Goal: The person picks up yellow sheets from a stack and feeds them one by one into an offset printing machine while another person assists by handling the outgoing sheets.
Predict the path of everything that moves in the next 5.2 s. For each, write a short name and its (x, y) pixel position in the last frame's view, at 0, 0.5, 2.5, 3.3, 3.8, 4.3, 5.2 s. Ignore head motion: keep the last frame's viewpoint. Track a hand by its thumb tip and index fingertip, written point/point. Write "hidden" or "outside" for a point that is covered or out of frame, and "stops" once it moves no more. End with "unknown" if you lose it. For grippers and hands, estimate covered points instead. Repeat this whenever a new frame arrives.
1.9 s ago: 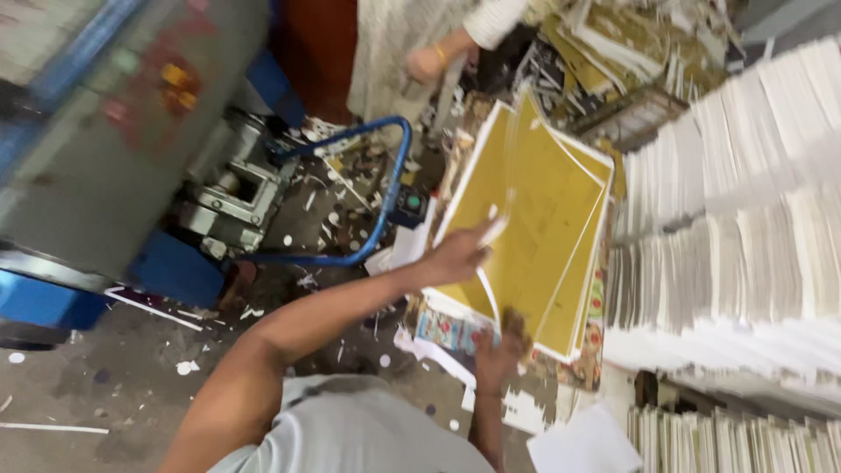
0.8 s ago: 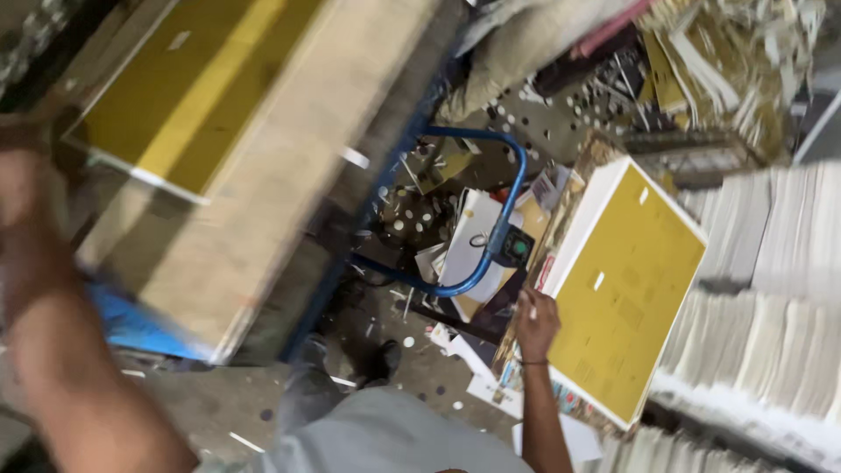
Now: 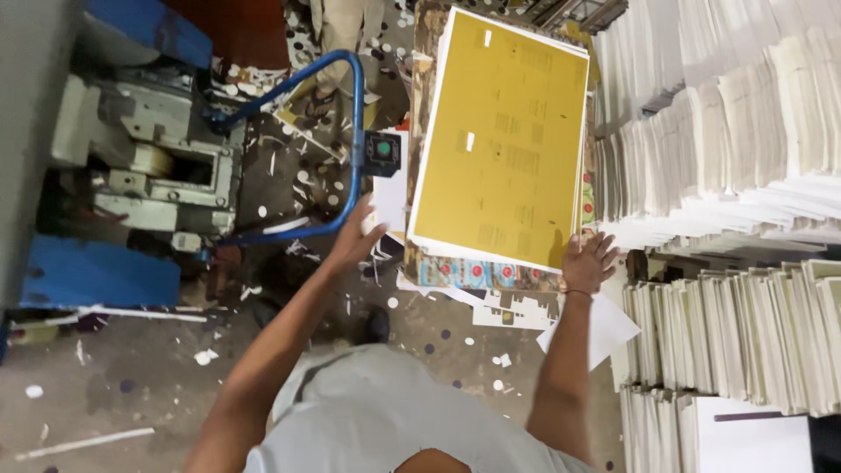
yellow printed sheet: (502, 142) (495, 133) hidden outside hidden hidden hidden
yellow printed sheet: hidden hidden (468, 143) (374, 15) outside hidden hidden
yellow printed sheet: hidden hidden hidden (530, 159) (530, 159) (521, 144) (498, 129)
left hand: (380, 225)/(366, 196) (438, 189)/(434, 181) (405, 203)/(392, 193) (276, 139)/(281, 100) outside unknown
right hand: (561, 236)/(589, 226) (476, 258)/(492, 234) (550, 203)/(587, 201) (415, 219)/(433, 188) (170, 183)/(142, 163) (503, 203)/(509, 196) (437, 239)/(458, 210)

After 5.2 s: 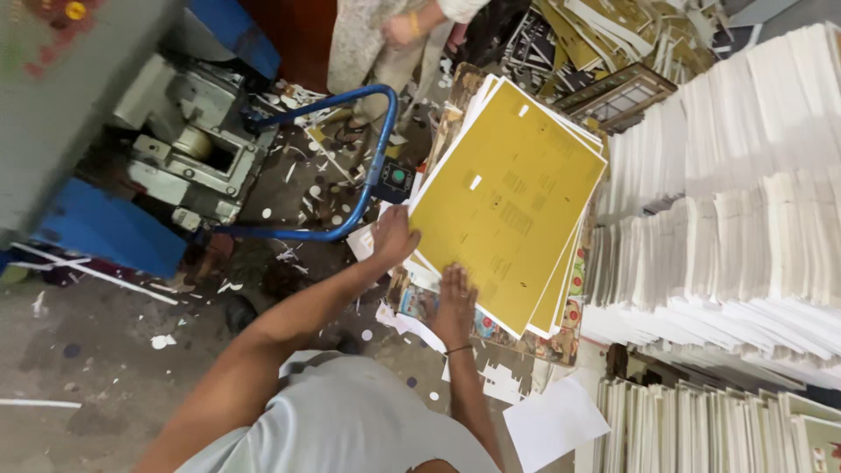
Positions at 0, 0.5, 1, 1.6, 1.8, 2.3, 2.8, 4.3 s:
yellow printed sheet: (510, 204) (519, 171) (477, 198) (492, 192) (503, 191) (486, 188) (450, 153) hidden
yellow printed sheet: hidden hidden hidden hidden hidden hidden (466, 160) (482, 182)
left hand: (420, 236)/(407, 209) (403, 200)/(411, 168) (377, 257)/(379, 238) (424, 231)/(423, 214) (421, 269)/(430, 245) (379, 210)/(378, 201) (340, 179)/(360, 138) (224, 220)/(240, 211)
right hand: (436, 296)/(461, 271) (478, 297)/(492, 270) (463, 313)/(481, 294) (450, 269)/(475, 252) (488, 254)/(492, 246) (445, 302)/(457, 282) (445, 273)/(463, 253) (464, 308)/(482, 279)

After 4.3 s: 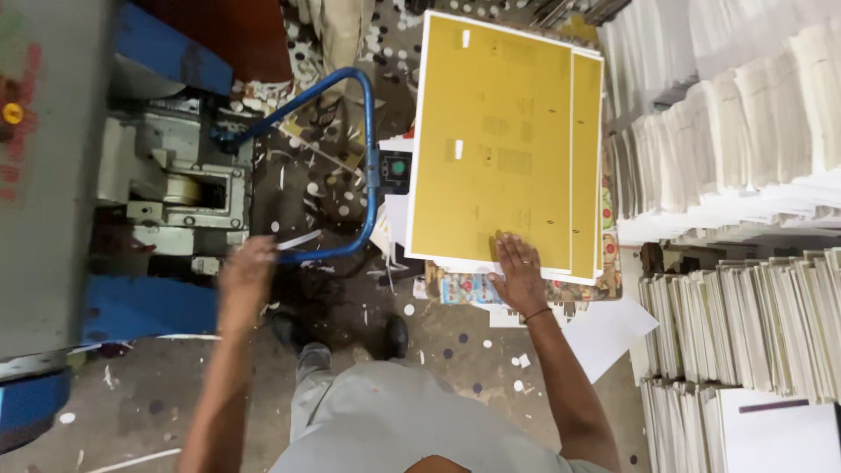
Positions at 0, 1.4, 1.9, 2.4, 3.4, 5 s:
yellow printed sheet: (493, 145) (145, 116) outside hidden hidden hidden
yellow printed sheet: hidden (460, 152) (460, 152) (504, 150) (519, 150) hidden
left hand: (246, 253)/(258, 238) (77, 235)/(77, 227) unknown
right hand: (496, 269)/(508, 237) (278, 227)/(245, 204) (397, 221)/(388, 210) (503, 247)/(516, 226) (496, 277)/(510, 254) (550, 234)/(573, 217)

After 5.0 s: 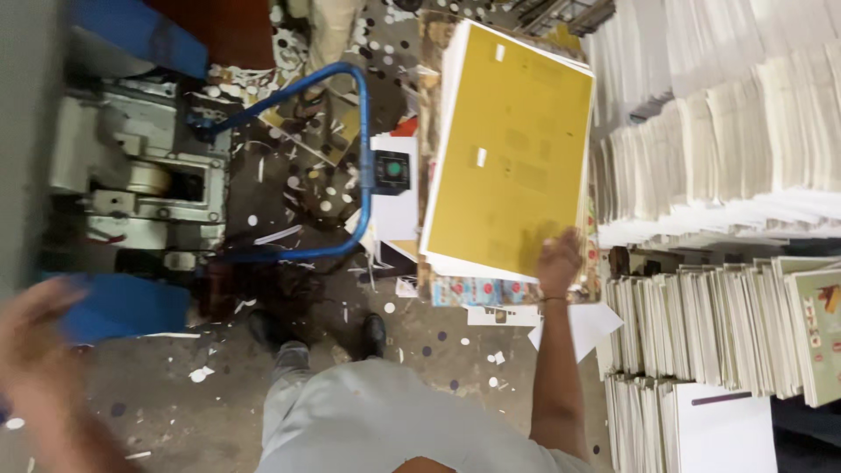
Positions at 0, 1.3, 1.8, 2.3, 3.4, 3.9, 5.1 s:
yellow printed sheet: (513, 155) (223, 93) (12, 144) (12, 144) (12, 144) hidden hidden
yellow printed sheet: hidden (504, 173) (504, 173) (504, 173) (509, 144) (90, 130) hidden
yellow printed sheet: hidden hidden hidden hidden (533, 169) (533, 169) (466, 157)
right hand: (542, 238)/(563, 223) (322, 239)/(297, 215) (248, 270)/(234, 263) (354, 346)/(342, 342) (473, 286)/(491, 256) (230, 247)/(197, 228) (523, 239)/(534, 227)

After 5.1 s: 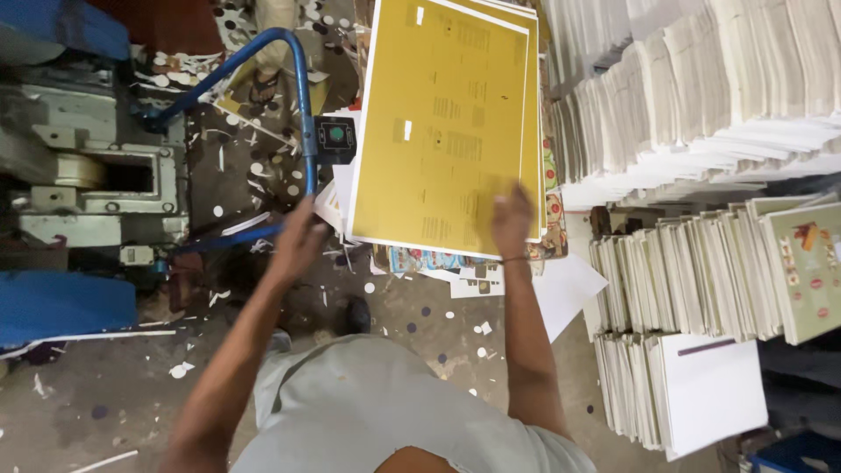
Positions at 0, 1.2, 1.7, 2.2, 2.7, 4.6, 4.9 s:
yellow printed sheet: (444, 129) (132, 70) outside hidden hidden hidden hidden
yellow printed sheet: hidden (360, 143) (360, 143) (453, 134) (466, 142) hidden hidden
left hand: (318, 230)/(306, 200) outside unknown
right hand: (492, 202)/(503, 189) (233, 202)/(201, 175) (342, 196)/(341, 188) (420, 253)/(439, 219) (419, 266)/(441, 229) (417, 192)/(427, 172) (492, 227)/(490, 212)

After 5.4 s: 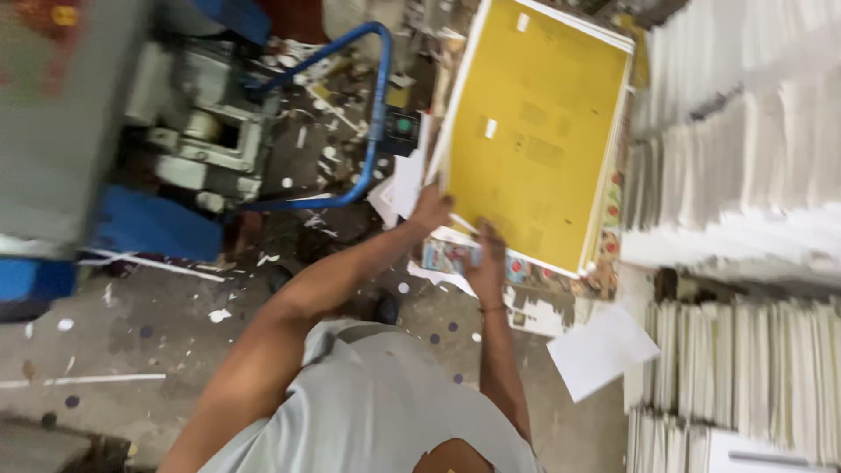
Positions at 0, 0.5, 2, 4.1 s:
yellow printed sheet: (536, 134) outside hidden hidden
yellow printed sheet: hidden (486, 164) (511, 130) hidden
left hand: (457, 199)/(457, 203) (193, 139)/(202, 99) (352, 245)/(364, 223) unknown
right hand: (460, 251)/(483, 223) (403, 196)/(415, 169) (533, 222)/(536, 206) (317, 297)/(302, 292)

